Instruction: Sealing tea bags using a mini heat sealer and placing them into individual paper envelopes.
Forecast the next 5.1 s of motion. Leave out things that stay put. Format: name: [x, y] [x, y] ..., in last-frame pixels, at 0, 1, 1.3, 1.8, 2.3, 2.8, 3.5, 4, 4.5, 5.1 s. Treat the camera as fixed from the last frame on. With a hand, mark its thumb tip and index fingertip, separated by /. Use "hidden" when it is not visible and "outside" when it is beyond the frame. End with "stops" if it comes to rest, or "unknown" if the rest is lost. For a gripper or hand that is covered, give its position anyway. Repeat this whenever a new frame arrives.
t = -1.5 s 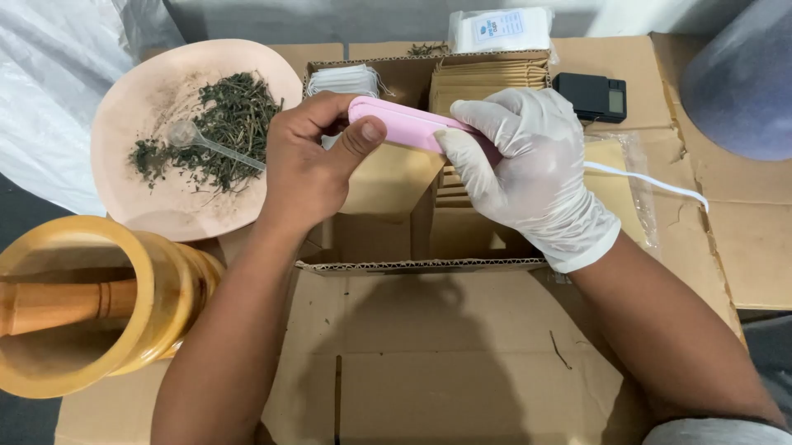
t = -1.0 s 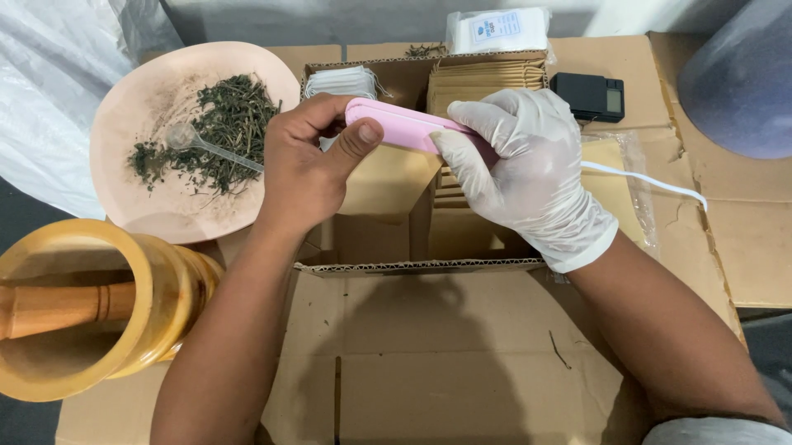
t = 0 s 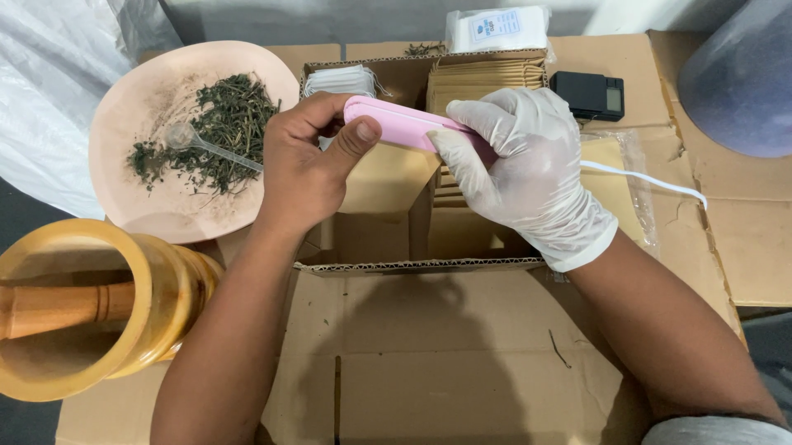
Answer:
pink mini heat sealer: [427, 131] [424, 126] [422, 121] [429, 113] [437, 110] [435, 109] [429, 129] [437, 133] [447, 138] [449, 137]
brown paper envelope: [387, 171] [380, 168] [379, 161] [382, 144] [375, 133] [371, 135] [370, 157] [381, 155] [390, 164] [394, 171]
left hand: [373, 119]/[380, 114] [366, 114]/[372, 105] [362, 114]/[369, 99] [389, 132]/[373, 94] [382, 116]/[345, 78] [376, 125]/[351, 78] [381, 130]/[369, 106] [397, 152]/[380, 115] [413, 158]/[397, 122] [419, 152]/[416, 127]
right hand: [440, 128]/[455, 120] [426, 139]/[455, 90] [433, 141]/[451, 81] [435, 142]/[462, 77] [447, 131]/[468, 63] [448, 131]/[459, 96] [419, 153]/[445, 84] [432, 144]/[443, 85] [429, 149]/[466, 128] [433, 144]/[466, 129]

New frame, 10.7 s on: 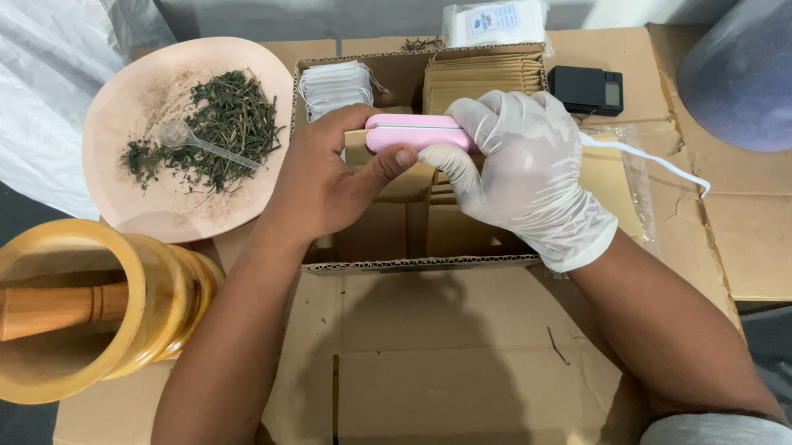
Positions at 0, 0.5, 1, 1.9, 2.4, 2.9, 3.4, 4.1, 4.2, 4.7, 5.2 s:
pink mini heat sealer: [444, 133] [444, 133] [445, 133] [444, 133] [444, 133] [444, 132] [444, 133] [445, 126] [448, 119] [448, 106] [441, 124]
brown paper envelope: [390, 168] [390, 169] [389, 168] [390, 168] [390, 168] [390, 167] [390, 167] [390, 156] [391, 154] [384, 146] [393, 154]
left hand: [412, 148]/[399, 147] [414, 148]/[398, 148] [413, 147]/[405, 140] [414, 148]/[394, 150] [413, 148]/[402, 143] [413, 147]/[397, 148] [413, 148]/[398, 146] [394, 156]/[382, 88] [393, 154]/[381, 88] [380, 143]/[376, 83] [399, 157]/[372, 88]
right hand: [427, 142]/[464, 131] [427, 141]/[464, 131] [426, 140]/[462, 127] [427, 141]/[464, 132] [426, 141]/[465, 133] [427, 139]/[464, 129] [427, 142]/[463, 128] [430, 139]/[456, 95] [431, 137]/[461, 81] [438, 122]/[467, 74] [425, 144]/[452, 82]

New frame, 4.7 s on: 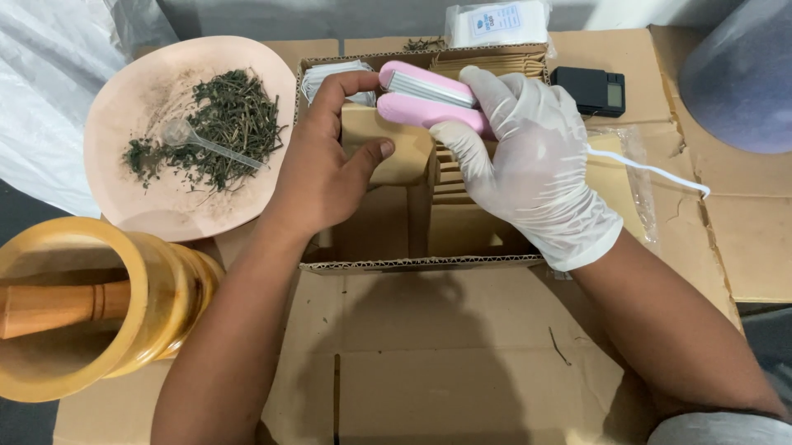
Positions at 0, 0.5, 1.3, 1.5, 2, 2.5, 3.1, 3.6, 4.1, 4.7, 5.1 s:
pink mini heat sealer: [452, 105] [445, 123] [435, 132] [435, 134] [437, 130] [429, 126] stops
brown paper envelope: [387, 145] [397, 154] [401, 152] [402, 154] [397, 163] stops
left hand: [383, 142]/[380, 82] [402, 156]/[376, 87] [408, 164]/[393, 109] [412, 166]/[397, 119] [391, 141]/[392, 111] [379, 132]/[383, 106] stops
right hand: [442, 121]/[471, 74] [429, 143]/[456, 81] [409, 163]/[438, 92] [408, 162]/[439, 99] [422, 150]/[443, 104] [429, 139]/[460, 109] [433, 135]/[454, 81] [434, 135]/[453, 86] [434, 134]/[452, 95] stops

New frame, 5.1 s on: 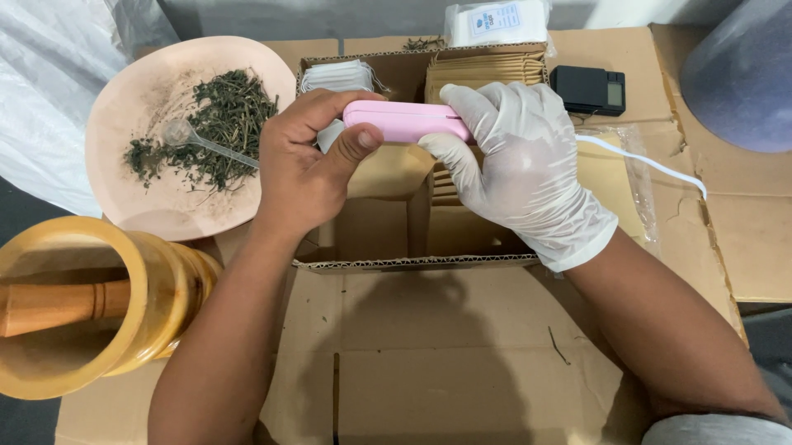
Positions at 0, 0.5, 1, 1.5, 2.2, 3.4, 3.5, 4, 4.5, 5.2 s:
pink mini heat sealer: [427, 122] [426, 120] [425, 120] [431, 112] [501, 129] [453, 331] [446, 328] [439, 311] [448, 308] [448, 308]
brown paper envelope: [389, 161] [388, 158] [387, 158] [383, 145] [394, 144] [390, 149] [392, 151] [390, 148] [374, 138] [400, 133]
left hand: [374, 128]/[381, 103] [373, 125]/[380, 98] [371, 121]/[377, 99] [402, 157]/[363, 58] [400, 159]/[365, 68] [390, 153]/[377, 83] [389, 156]/[378, 84] [391, 152]/[376, 87] [379, 137]/[357, 82] [391, 151]/[344, 73]
right hand: [430, 134]/[451, 95] [433, 131]/[453, 79] [428, 131]/[452, 97] [435, 130]/[457, 94] [480, 188]/[483, 83] [471, 343]/[468, 319] [458, 338]/[455, 315] [437, 332]/[440, 317] [440, 197]/[440, 187] [465, 142]/[445, 110]

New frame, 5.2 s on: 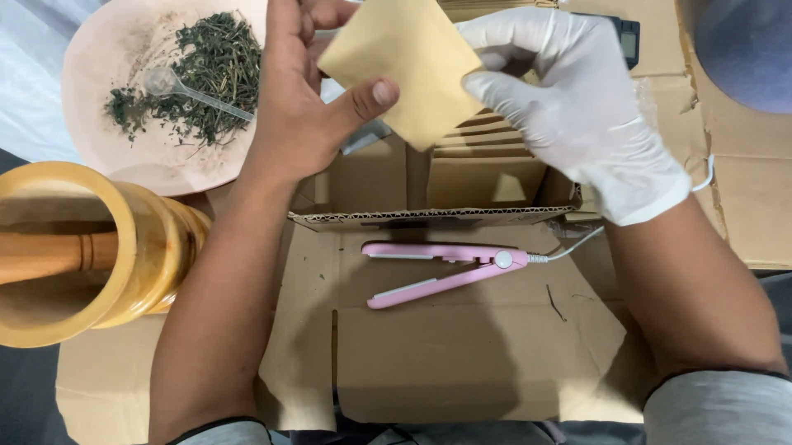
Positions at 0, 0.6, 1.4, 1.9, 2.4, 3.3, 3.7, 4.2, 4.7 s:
brown paper envelope: [401, 64] [483, 160] [485, 185] stops
left hand: [391, 84]/outside [423, 125]/[421, 107] [426, 172]/[438, 154] [421, 181]/[444, 154] [419, 187]/[442, 163] [425, 188]/[447, 147] [425, 181]/[446, 137] [422, 142]/[432, 95] [351, 96]/[344, 72]
right hand: [470, 78]/[450, 41] [526, 120]/[483, 112] [534, 150]/[507, 158] [525, 157]/[504, 167] [531, 167]/[508, 181] [530, 159]/[503, 160] [509, 136]/[493, 138] [487, 116]/[473, 96] [454, 137]/[432, 104]

